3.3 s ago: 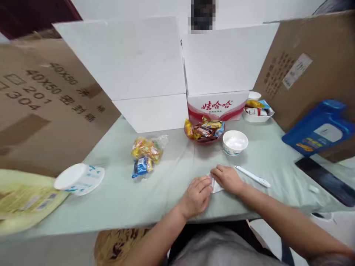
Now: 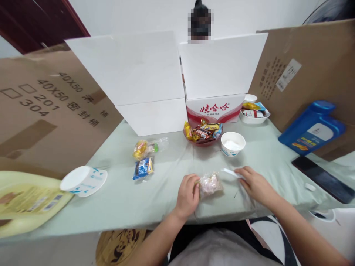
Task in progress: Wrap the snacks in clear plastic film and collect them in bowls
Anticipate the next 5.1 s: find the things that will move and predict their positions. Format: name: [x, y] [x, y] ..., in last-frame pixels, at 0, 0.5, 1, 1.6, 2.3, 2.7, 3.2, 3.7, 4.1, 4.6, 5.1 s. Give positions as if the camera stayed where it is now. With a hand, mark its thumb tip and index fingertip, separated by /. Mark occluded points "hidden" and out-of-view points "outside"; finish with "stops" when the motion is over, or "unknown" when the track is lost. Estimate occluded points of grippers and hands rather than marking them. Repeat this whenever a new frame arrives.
clear plastic film: [210, 183] [211, 182] [200, 184] [213, 181] [211, 202] [212, 195] [217, 189] [205, 190] [203, 195] [208, 200] [208, 208]
yellow snack packet: [209, 185] [210, 184] [202, 182] [210, 181] [210, 183] [208, 183] [211, 126] [200, 124] stops
white utility knife: [235, 174] [244, 176] [255, 176] stops
left hand: [196, 185]/[201, 180] [209, 194]/[205, 181] [190, 183]/[190, 183] [200, 183]/[199, 173] [194, 195]/[196, 181] [206, 200]/[202, 179] [206, 204]/[201, 181] [205, 203]/[199, 179] [185, 177]/[186, 175] [191, 177]/[188, 168] [193, 185]/[192, 180]
right hand: [240, 178]/[234, 173] [250, 178]/[244, 174] [208, 185]/[205, 181] [227, 178]/[226, 165] [227, 192]/[228, 176] [214, 189]/[208, 174] [214, 131]/[216, 119] [204, 186]/[203, 170] [205, 198]/[208, 169] [212, 194]/[220, 167] [236, 236]/[229, 205]

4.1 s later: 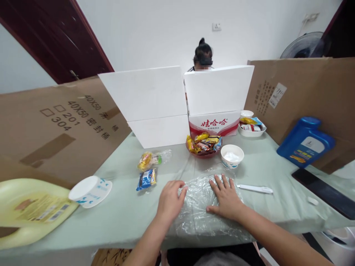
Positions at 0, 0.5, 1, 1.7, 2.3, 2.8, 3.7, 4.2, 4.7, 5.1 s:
clear plastic film: [204, 207] [209, 213] [209, 218] [211, 222] [212, 214] [206, 208] [204, 201] [215, 204] [206, 202] [204, 205]
left hand: [187, 188]/[187, 186] [193, 189]/[190, 180] [194, 197]/[193, 192] [186, 250]/[192, 247] [190, 255]/[190, 219] [177, 205]/[180, 208] [188, 199]/[189, 195] [202, 217]/[200, 193] [195, 208]/[193, 189] [183, 233]/[185, 222]
right hand: [206, 211]/[209, 181] [214, 207]/[221, 179] [240, 255]/[230, 218] [251, 245]/[245, 233] [250, 218]/[243, 215] [236, 200]/[232, 196] [221, 198]/[217, 189] [235, 193]/[233, 186] [216, 208]/[214, 187] [228, 213]/[223, 197]

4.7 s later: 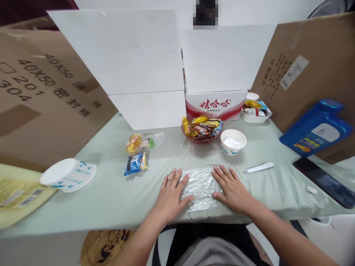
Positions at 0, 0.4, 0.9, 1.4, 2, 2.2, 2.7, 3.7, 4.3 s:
clear plastic film: [201, 188] [200, 191] [208, 196] [207, 186] [205, 184] [206, 183] [219, 200] [197, 183] [193, 186]
left hand: [189, 194]/[187, 175] [175, 219]/[178, 209] [172, 218]/[177, 212] [174, 189]/[174, 188] [190, 186]/[192, 183] [191, 191]/[193, 185] [208, 199]/[210, 190] [202, 215]/[210, 206] [196, 202]/[201, 196]
right hand: [212, 195]/[211, 173] [225, 201]/[220, 185] [245, 211]/[238, 210] [242, 185]/[237, 181] [221, 198]/[218, 182] [223, 214]/[221, 182] [249, 230]/[238, 228] [198, 170]/[193, 167] [191, 172]/[190, 168]

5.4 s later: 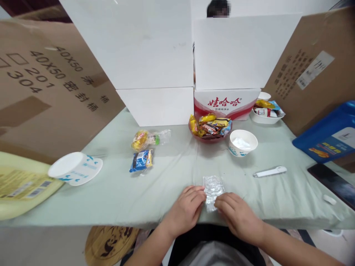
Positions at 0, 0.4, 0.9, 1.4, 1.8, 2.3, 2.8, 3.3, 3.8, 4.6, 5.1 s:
clear plastic film: [214, 191] [208, 187] [206, 185] [209, 194] [235, 149] hidden hidden hidden hidden hidden hidden
clear plastic film: [140, 140] [140, 140] [140, 140] [140, 140] [140, 140] [140, 140] [140, 137] [138, 135] [199, 169] [209, 170] [203, 171]
yellow snack packet: [140, 140] [140, 140] [140, 140] [140, 140] [140, 140] [140, 140] [140, 137] [136, 135] [196, 171] [209, 171] [205, 172]
white utility knife: [270, 171] [270, 171] [270, 171] [270, 171] [270, 171] [270, 171] [270, 171] [270, 171] [270, 171] [249, 177] [274, 187]
left hand: [201, 203]/[209, 202] [197, 202]/[204, 206] [202, 203]/[210, 199] [200, 202]/[208, 201] [201, 202]/[207, 202] [201, 202]/[207, 203] [157, 148]/[160, 142] [140, 142]/[132, 129] [194, 169]/[200, 160] [208, 176]/[207, 167] [190, 161]/[193, 162]
right hand: [221, 209]/[213, 208] [211, 179]/[212, 181] [211, 186]/[205, 181] [212, 198]/[207, 196] [239, 149]/[232, 146] [236, 146]/[235, 145] [258, 186]/[257, 177] [259, 187]/[258, 176] [266, 181]/[259, 172] [239, 174]/[233, 170] [210, 182]/[207, 162]

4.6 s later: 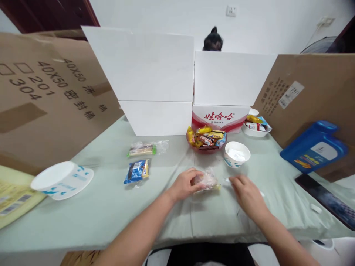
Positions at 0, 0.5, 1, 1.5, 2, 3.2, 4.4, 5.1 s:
clear plastic film: [206, 180] [201, 182] [210, 207] [212, 215] [222, 221] [202, 206] [202, 209] [206, 200]
yellow snack packet: [206, 182] [202, 182] [210, 133] stops
white utility knife: [244, 187] [265, 194] stops
left hand: [205, 187]/[205, 178] [189, 172]/[191, 173] [175, 200]/[186, 199] [204, 234]/[207, 235] [200, 210]/[199, 191] [201, 216]/[200, 192] [181, 192]/[182, 178] [166, 215]/[169, 214]
right hand: [235, 184]/[229, 180] [208, 193]/[204, 173] [243, 210]/[234, 196] [234, 236]/[236, 242] [238, 205]/[238, 186] [206, 210]/[204, 194] [222, 201]/[219, 179] [249, 211]/[241, 207]

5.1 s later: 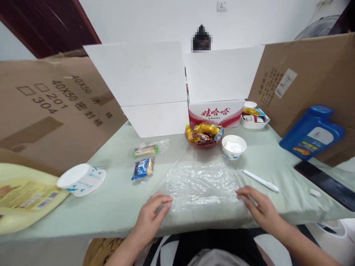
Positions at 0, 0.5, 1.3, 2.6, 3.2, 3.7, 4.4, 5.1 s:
clear plastic film: [202, 188] [199, 182] [200, 191] [195, 190] [221, 204] [211, 193] stops
left hand: [168, 203]/[171, 203] [171, 178]/[169, 171] [180, 216]/[181, 200] [180, 192]/[183, 188] [228, 224]/[224, 201] [214, 223]/[214, 201] [215, 221]/[221, 213] [200, 192]/[201, 193]
right hand: [243, 196]/[236, 193] [226, 169]/[225, 164] [231, 220]/[221, 188] [213, 218]/[204, 189] [257, 227]/[246, 224] [224, 184]/[219, 183] [201, 177]/[198, 176] [208, 192]/[205, 178]

